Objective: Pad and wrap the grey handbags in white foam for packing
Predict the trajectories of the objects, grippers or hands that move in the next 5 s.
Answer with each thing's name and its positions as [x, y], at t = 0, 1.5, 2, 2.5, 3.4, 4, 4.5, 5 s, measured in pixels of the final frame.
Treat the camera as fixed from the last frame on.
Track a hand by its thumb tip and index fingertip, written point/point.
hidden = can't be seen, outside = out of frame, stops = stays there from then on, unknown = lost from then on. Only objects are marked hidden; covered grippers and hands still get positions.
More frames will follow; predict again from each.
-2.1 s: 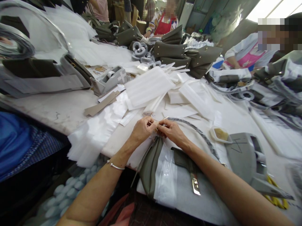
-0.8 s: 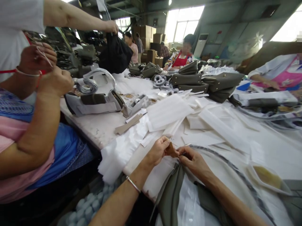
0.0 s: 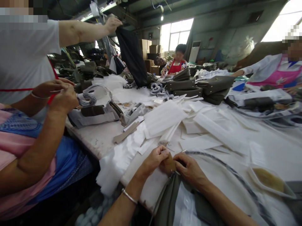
grey handbag with gold clasp: [198, 210] hidden hidden hidden outside stops
brown paper hang tag: [168, 164] [162, 172] stops
coiled plastic-wrapped strap: hidden [168, 96] [172, 96] [172, 85] [201, 169] [199, 173] [200, 173] [194, 170]
left hand: [170, 152]/[167, 155] [167, 122]/[164, 117] [172, 97]/[171, 94] [176, 87]/[171, 82] [188, 157]/[189, 147] [174, 172]/[180, 161] [135, 145]/[136, 145] [125, 138]/[125, 137]

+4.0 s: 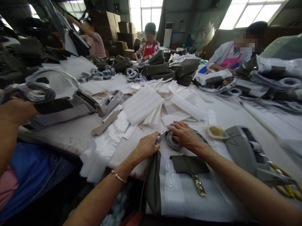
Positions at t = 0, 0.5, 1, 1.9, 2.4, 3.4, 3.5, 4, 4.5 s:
coiled plastic-wrapped strap: [175, 140] [176, 141] [172, 140] [175, 140] [175, 140] [173, 140] [173, 140] [174, 140] [169, 136]
cardboard strip: hidden hidden [111, 120] [173, 125] [190, 128] [177, 142] [178, 142] [176, 137] [171, 132]
left hand: [157, 145]/[161, 136] [117, 132]/[119, 133] [105, 129]/[104, 128] [165, 130]/[159, 133] [173, 127]/[173, 126] [171, 133]/[167, 132] [171, 134]/[168, 134] [170, 126]/[169, 129] [171, 123]/[168, 129]
right hand: [174, 134]/[167, 128] [175, 135]/[167, 127] [171, 132]/[166, 128] [171, 131]/[164, 122] [187, 128]/[185, 126] [180, 141]/[175, 143] [180, 140]/[175, 142] [178, 133]/[173, 133] [174, 133]/[166, 129]

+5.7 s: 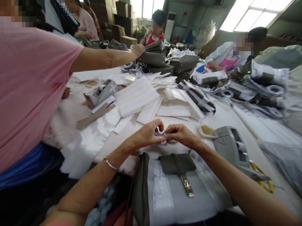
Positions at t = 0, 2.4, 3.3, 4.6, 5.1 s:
grey handbag with gold clasp: [179, 181] [177, 183] [170, 186] [174, 181] [173, 181]
coiled plastic-wrapped strap: [163, 137] [155, 131] [147, 134] [150, 133] [151, 131]
cardboard strip: [164, 134] [154, 125] stops
left hand: [164, 138]/[162, 131] [156, 124]/[152, 122] [154, 125]/[151, 122] stops
right hand: [163, 137]/[164, 137] [271, 180]/[272, 185] [151, 124]/[155, 123] [155, 128]/[155, 120] [158, 129]/[158, 121]

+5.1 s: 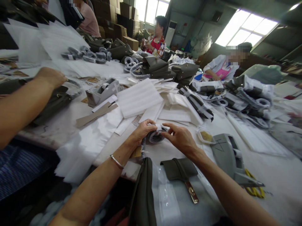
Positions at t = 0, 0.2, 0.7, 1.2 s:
right hand: [163, 133]/[163, 124] [160, 129]/[159, 128] [162, 130]/[160, 131] [159, 128]/[160, 129]

